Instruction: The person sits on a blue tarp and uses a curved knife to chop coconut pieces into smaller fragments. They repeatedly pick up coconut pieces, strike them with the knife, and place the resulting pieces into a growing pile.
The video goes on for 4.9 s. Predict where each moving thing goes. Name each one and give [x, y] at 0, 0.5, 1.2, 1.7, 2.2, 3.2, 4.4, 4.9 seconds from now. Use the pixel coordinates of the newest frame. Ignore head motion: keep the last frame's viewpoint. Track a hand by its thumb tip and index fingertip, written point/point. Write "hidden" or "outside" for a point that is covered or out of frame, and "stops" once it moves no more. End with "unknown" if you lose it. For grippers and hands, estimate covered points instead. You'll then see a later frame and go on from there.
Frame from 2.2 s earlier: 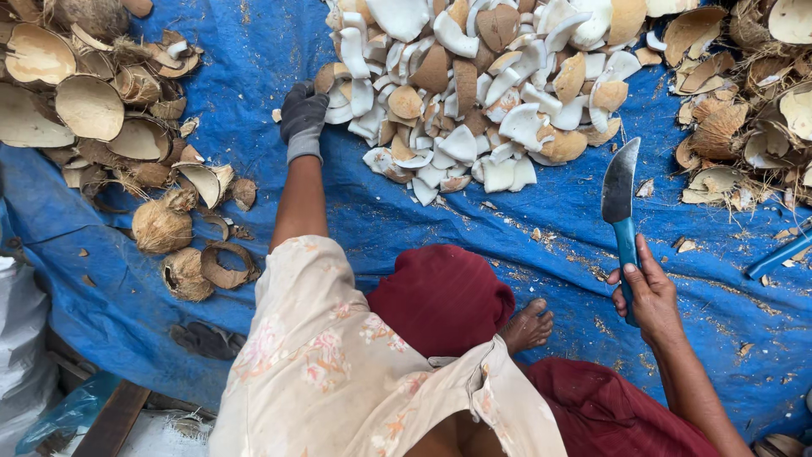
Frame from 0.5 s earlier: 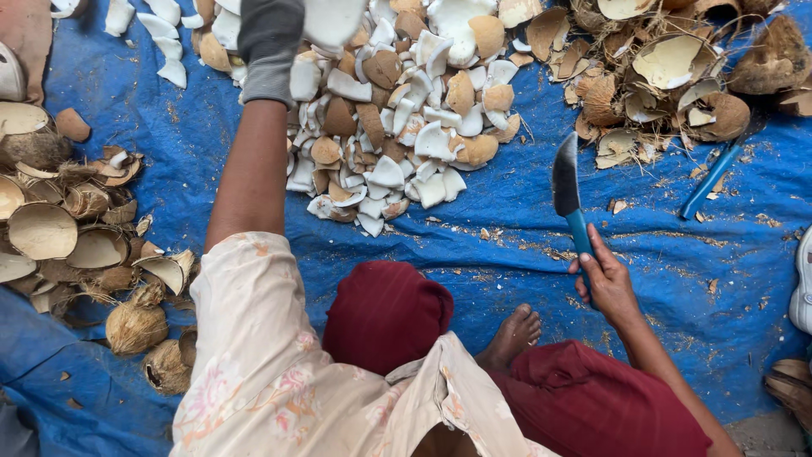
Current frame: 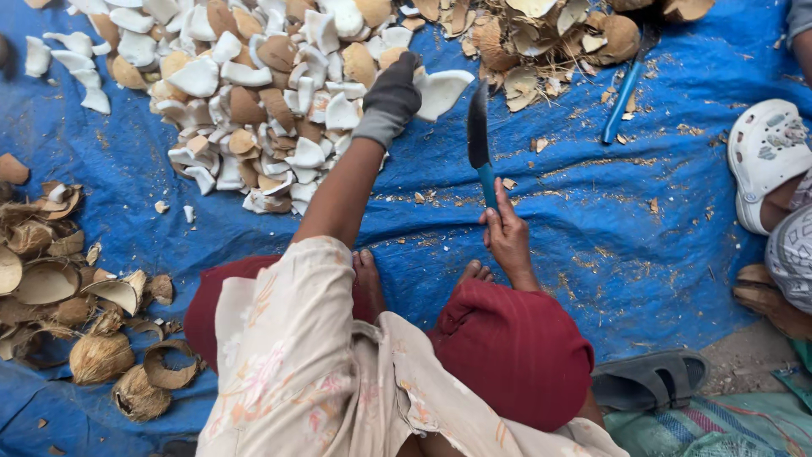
curved knife with blue handle: [481, 150] [467, 144] [448, 146] [459, 125] [441, 152] [433, 157] [513, 154] [513, 151]
large curved coconut piece: [439, 91] [435, 136] [429, 127] [417, 130] [408, 138] [398, 132] hidden hidden
left hand: [409, 81]/[415, 62] [426, 149]/[432, 135] [429, 161]/[418, 128] [405, 146]/[397, 127] [406, 151]/[394, 135] [402, 141]/[393, 130] [279, 81]/[279, 55] unknown
right hand: [489, 211]/[499, 179] [481, 199]/[488, 167] [464, 195]/[467, 167] [475, 181]/[481, 150] [460, 194]/[461, 167] [460, 201]/[459, 174] [511, 194]/[523, 174] [511, 190]/[524, 172]

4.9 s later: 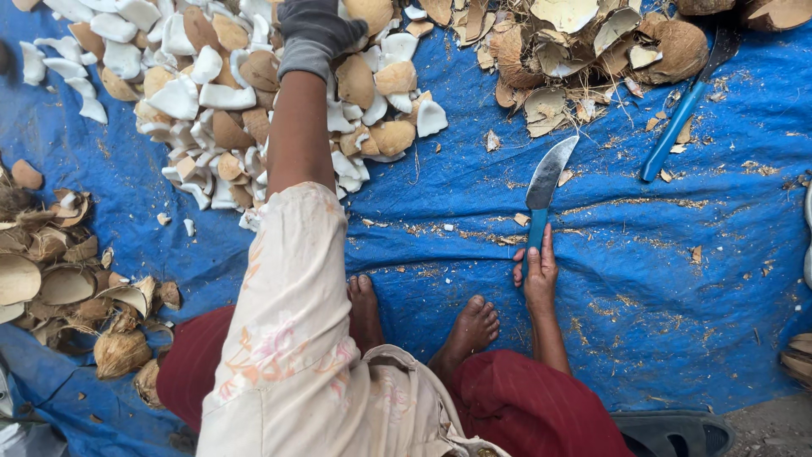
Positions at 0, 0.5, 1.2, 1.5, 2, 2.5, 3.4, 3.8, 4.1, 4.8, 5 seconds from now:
curved knife with blue handle: [540, 199] [540, 200] [538, 203] [527, 210] [481, 220] [587, 233] [570, 222] [564, 224] [567, 221] [414, 221] [400, 208]
white coconut slice: hidden hidden [384, 76] [475, 189] [460, 198] [512, 187] hidden hidden hidden hidden hidden
right hand: [532, 247]/[551, 224] [534, 248]/[553, 225] [530, 249]/[548, 226] [521, 260]/[537, 236] [491, 271]/[500, 241] [569, 280]/[592, 257] [555, 271]/[577, 249] [548, 270]/[570, 249] [549, 270]/[572, 248] [439, 267]/[439, 238] [434, 257]/[431, 227]

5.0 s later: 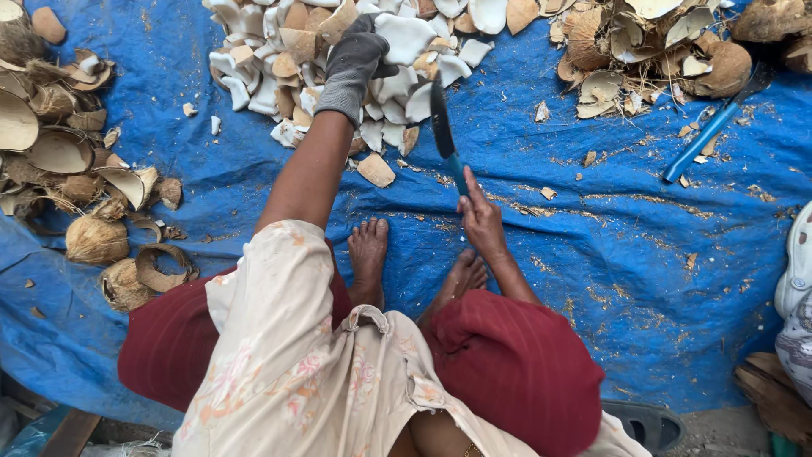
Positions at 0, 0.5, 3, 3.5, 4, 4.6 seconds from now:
curved knife with blue handle: [445, 142] [518, 139] [544, 156] [548, 166] [545, 162] [547, 150]
white coconut chunk: [403, 37] [470, 91] hidden hidden hidden hidden
large jagged coconut piece: hidden hidden hidden hidden [494, 14] [499, 148]
left hand: [383, 44]/[387, 17] [447, 91]/[448, 82] unknown
right hand: [463, 199]/[471, 167] [505, 200]/[526, 173] [531, 202]/[550, 184] [534, 212]/[554, 194] [532, 212]/[552, 190] [537, 208]/[561, 181]

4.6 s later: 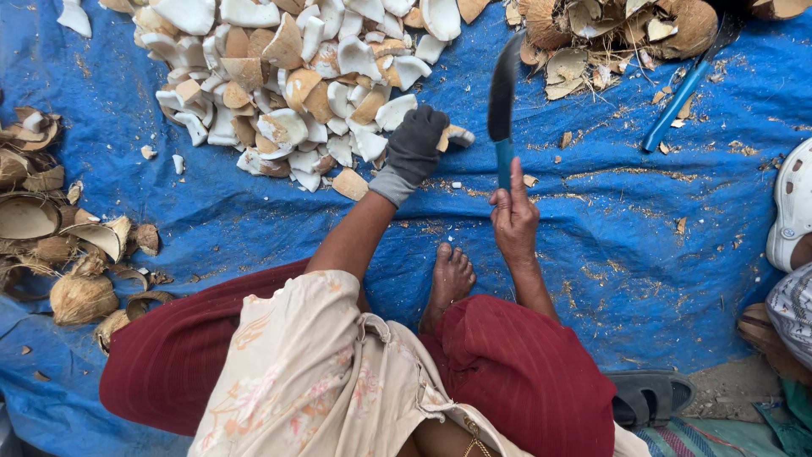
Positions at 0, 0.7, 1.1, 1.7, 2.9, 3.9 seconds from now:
curved knife with blue handle: [501, 131] [457, 151] [463, 151] [440, 168] [522, 148] [502, 145]
large jagged coconut piece: [454, 136] [413, 133] [424, 143] [408, 153] hidden hidden
cup-shaped coconut piece: [440, 15] [440, 15] [440, 15] [440, 15] [440, 15] [443, 98]
left hand: [438, 135]/[443, 122] [397, 126]/[385, 120] [413, 166]/[403, 158] [413, 163]/[403, 140] [335, 49]/[326, 24] [424, 101]/[413, 91]
right hand: [502, 191]/[520, 160] [472, 198]/[479, 172] [476, 203]/[482, 174] [467, 217]/[468, 186] [519, 198]/[535, 175] [500, 200]/[515, 173]

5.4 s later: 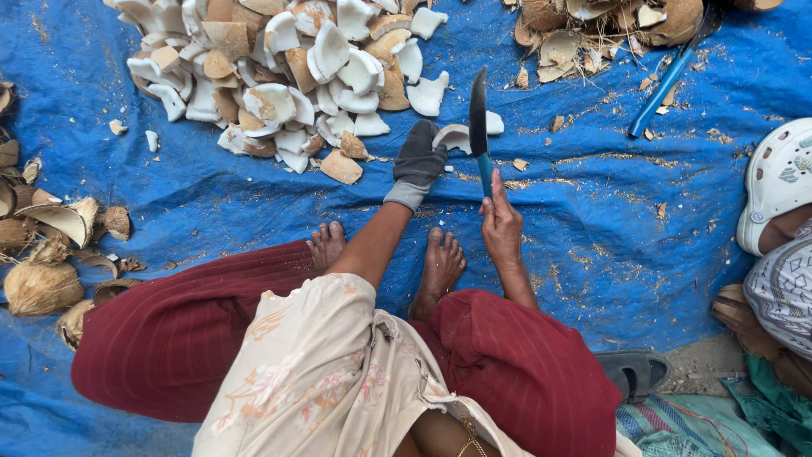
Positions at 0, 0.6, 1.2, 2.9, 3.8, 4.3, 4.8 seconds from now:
curved knife with blue handle: [480, 140] [460, 155] [543, 148] [519, 146] [511, 140] [475, 159] [527, 156]
curved coconut piece: hidden hidden hidden hidden [469, 136] [448, 145] [478, 133]
left hand: [444, 144]/[435, 131] [439, 142]/[432, 132] [464, 117]/[473, 104] unknown
right hand: [487, 198]/[499, 168] [474, 208]/[482, 178] [533, 198]/[552, 176] [510, 192]/[529, 172] [501, 207]/[514, 180] [491, 209]/[500, 181] [523, 207]/[540, 182]

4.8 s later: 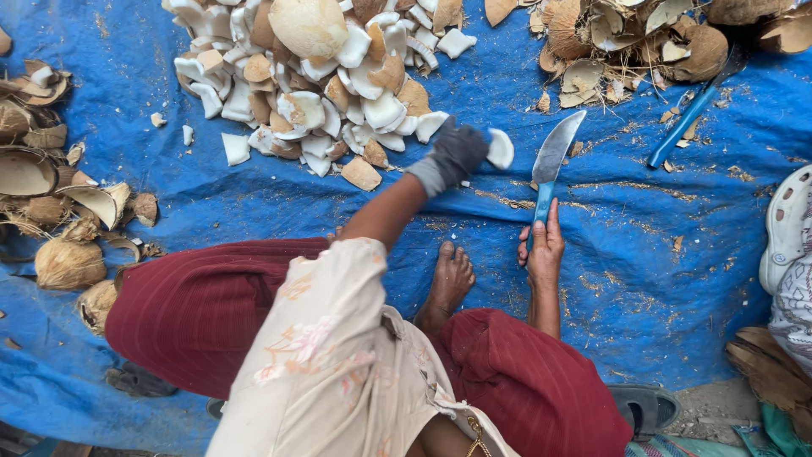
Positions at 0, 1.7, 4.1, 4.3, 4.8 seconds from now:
curved knife with blue handle: [546, 173] [477, 143] [449, 115] [474, 120] [481, 144]
cup-shaped coconut piece: hidden hidden outside [464, 10] [466, 98]
left hand: [473, 157]/[487, 144] outside outside [463, 30]/[446, 30] [458, 110]/[457, 66]
right hand: [538, 222]/[557, 199] [486, 189]/[494, 164] [459, 160]/[467, 132] [473, 170]/[488, 143] [482, 194]/[497, 167]

